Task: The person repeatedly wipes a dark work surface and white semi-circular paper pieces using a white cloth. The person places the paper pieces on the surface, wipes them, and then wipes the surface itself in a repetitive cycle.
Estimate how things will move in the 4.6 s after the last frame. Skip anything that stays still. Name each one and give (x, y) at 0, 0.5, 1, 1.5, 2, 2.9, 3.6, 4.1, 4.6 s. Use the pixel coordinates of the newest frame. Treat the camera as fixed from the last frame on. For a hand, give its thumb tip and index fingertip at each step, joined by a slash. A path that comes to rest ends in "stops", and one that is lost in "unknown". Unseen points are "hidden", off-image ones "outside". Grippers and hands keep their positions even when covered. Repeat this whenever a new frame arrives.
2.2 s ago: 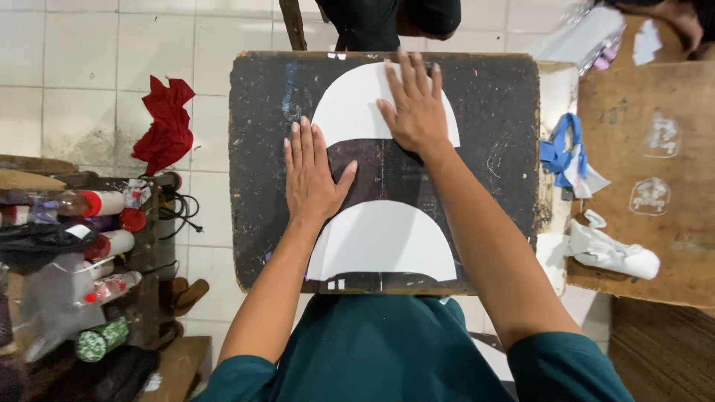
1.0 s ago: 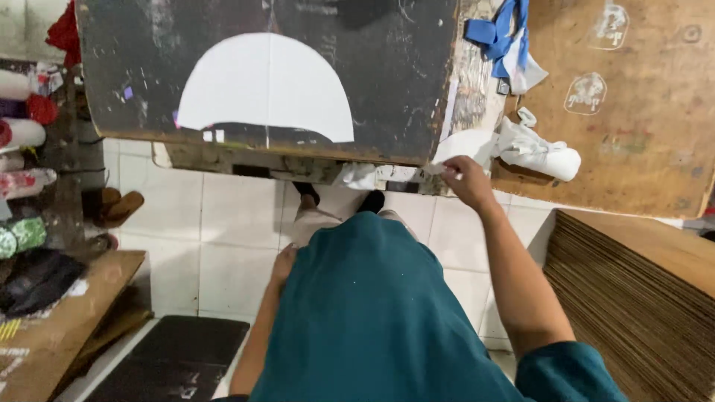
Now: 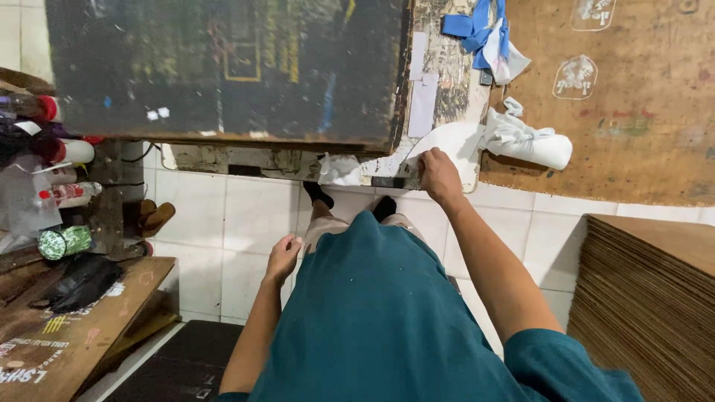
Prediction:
white semicircular fabric panel: (452, 146) (449, 148) (448, 150) (324, 173) (174, 143) (198, 62) (188, 43) (188, 42) (181, 47)
left hand: (302, 240)/(294, 238) (303, 257)/(299, 258) (301, 224)/(303, 217) (323, 160)/(346, 153) (220, 126)/(238, 135) (188, 85)/(194, 87) (175, 68)/(190, 74) stops
right hand: (424, 169)/(423, 161) (416, 168)/(419, 161) (497, 148)/(497, 150) (314, 223)/(315, 214) (307, 112)/(265, 125) (300, 94)/(306, 88) (294, 32)/outside (291, 33)/outside (289, 28)/outside

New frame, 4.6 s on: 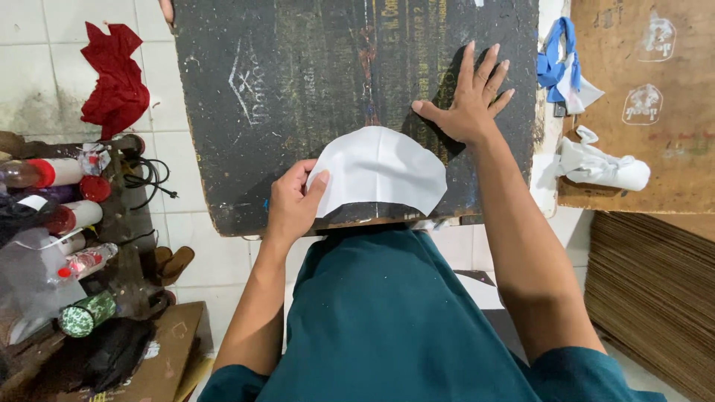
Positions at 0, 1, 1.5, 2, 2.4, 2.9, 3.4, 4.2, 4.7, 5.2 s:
white semicircular fabric panel: (378, 170) (377, 169) (376, 169) (374, 170) (371, 167) (373, 166) (373, 166) (379, 117) (375, 150) (376, 162)
left hand: (324, 174)/(326, 169) (325, 176)/(326, 168) (325, 175)/(324, 169) (322, 176)/(326, 172) (320, 177)/(322, 175) (321, 176)/(322, 173) (321, 177)/(321, 173) (303, 139)/(311, 135) (312, 184)/(314, 173) (312, 194)/(312, 194)
right hand: (414, 103)/(470, 45) (416, 102)/(462, 48) (473, 96)/(463, 85) (545, 248)/(536, 233) (530, 248)/(531, 244) (534, 252)/(538, 239) (533, 247)/(533, 243) (446, 126)/(458, 104) (439, 177)/(437, 170) (448, 188)/(443, 182)

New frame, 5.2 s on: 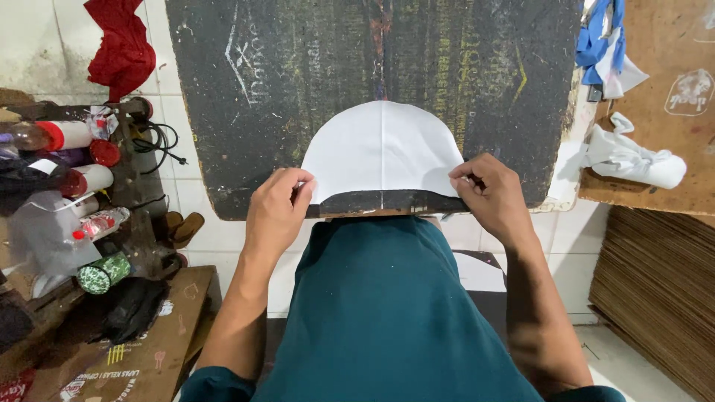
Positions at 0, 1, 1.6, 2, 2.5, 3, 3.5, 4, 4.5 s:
white semicircular fabric panel: (565, 170) (565, 170) (565, 170) (565, 170) (565, 170) (565, 170) (565, 170) (570, 171) (669, 168)
left hand: (310, 184)/(311, 183) (405, 220)/(401, 148) (453, 250)/(480, 201) (390, 228)/(377, 162) (343, 237)/(308, 193) (351, 233)/(308, 190) (434, 120)/(379, 80) (447, 142)/(399, 108) (447, 143)/(405, 102)
right hand: (457, 183)/(453, 177) (458, 188)/(455, 177) (499, 185)/(505, 174) (418, 180)/(405, 160) (335, 149)/(348, 86) (412, 257)/(390, 237) (619, 203)/(617, 193) (537, 187)/(532, 182) (700, 163)/(686, 170)

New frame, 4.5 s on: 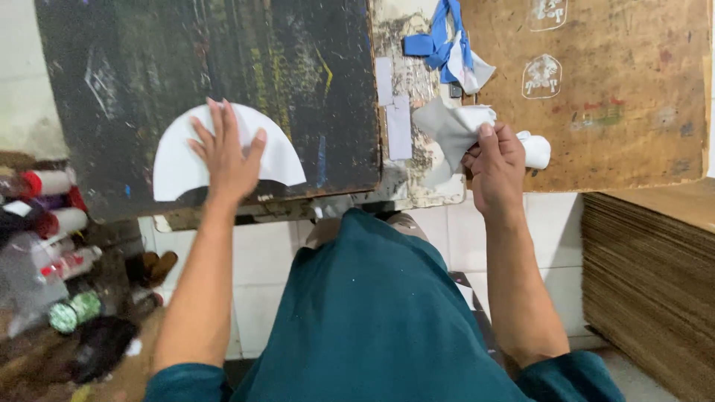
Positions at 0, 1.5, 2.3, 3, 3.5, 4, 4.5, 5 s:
white semicircular fabric panel: (450, 132) (185, 71) outside outside outside outside stops
left hand: (263, 132)/(225, 102) (129, 81)/(135, 84) (113, 3)/outside (111, 13)/(108, 16) (107, 29)/(108, 31) (196, 10)/outside (156, 47)/(112, 6) (138, 48)/(97, 16)
right hand: (488, 126)/(482, 135) (259, 56)/(271, 68) outside outside outside (198, 44)/outside outside (269, 17)/outside

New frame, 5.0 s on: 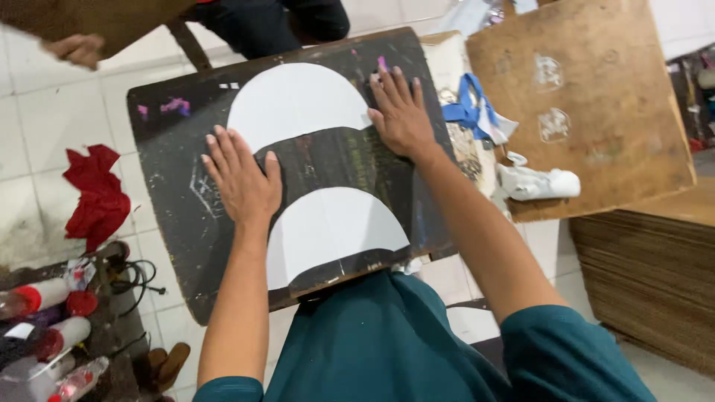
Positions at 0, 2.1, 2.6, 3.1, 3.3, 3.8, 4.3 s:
blue fabric strip with white end: (475, 112) (531, 22) (492, 82) (462, 126) (452, 141) (429, 206) (426, 215)
right hand: (369, 111)/(372, 77) outside unknown

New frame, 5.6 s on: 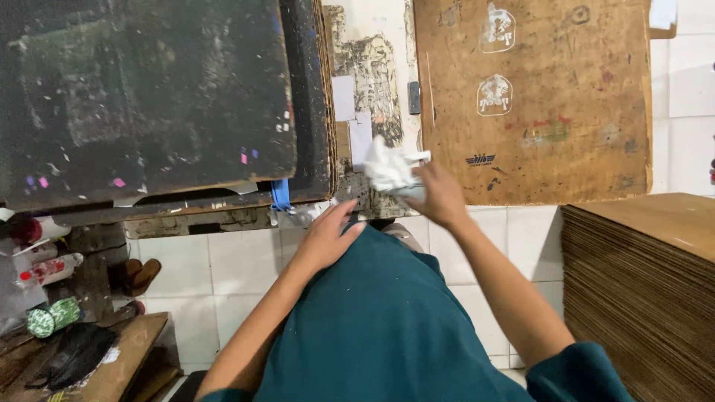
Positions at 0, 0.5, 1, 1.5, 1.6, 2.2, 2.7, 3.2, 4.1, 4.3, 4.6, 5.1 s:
tied bundle of white fabric: (393, 170) (383, 183) (378, 180) (372, 171) (374, 170) (387, 161) (394, 164) (406, 176) stops
left hand: (363, 228)/(356, 204) (381, 209)/(374, 196) (375, 203)/(377, 193) (374, 195)/(373, 196) (377, 193)/(377, 190) (376, 171)/(381, 177) (388, 177)/(396, 170) (397, 166)/(394, 165) (337, 136)/(364, 143) (366, 150)/(350, 161) (391, 183)/(374, 176) (392, 185)/(386, 179)
right hand: (411, 202)/(414, 174) (397, 204)/(398, 191) (384, 181)/(386, 180) (388, 178)/(390, 178) (392, 172)/(393, 171) (399, 186)/(407, 166) (409, 185)/(405, 166) (408, 196)/(408, 179) (468, 167)/(459, 173) (471, 158)/(466, 159) (502, 168)/(506, 140) (441, 178)/(447, 172)

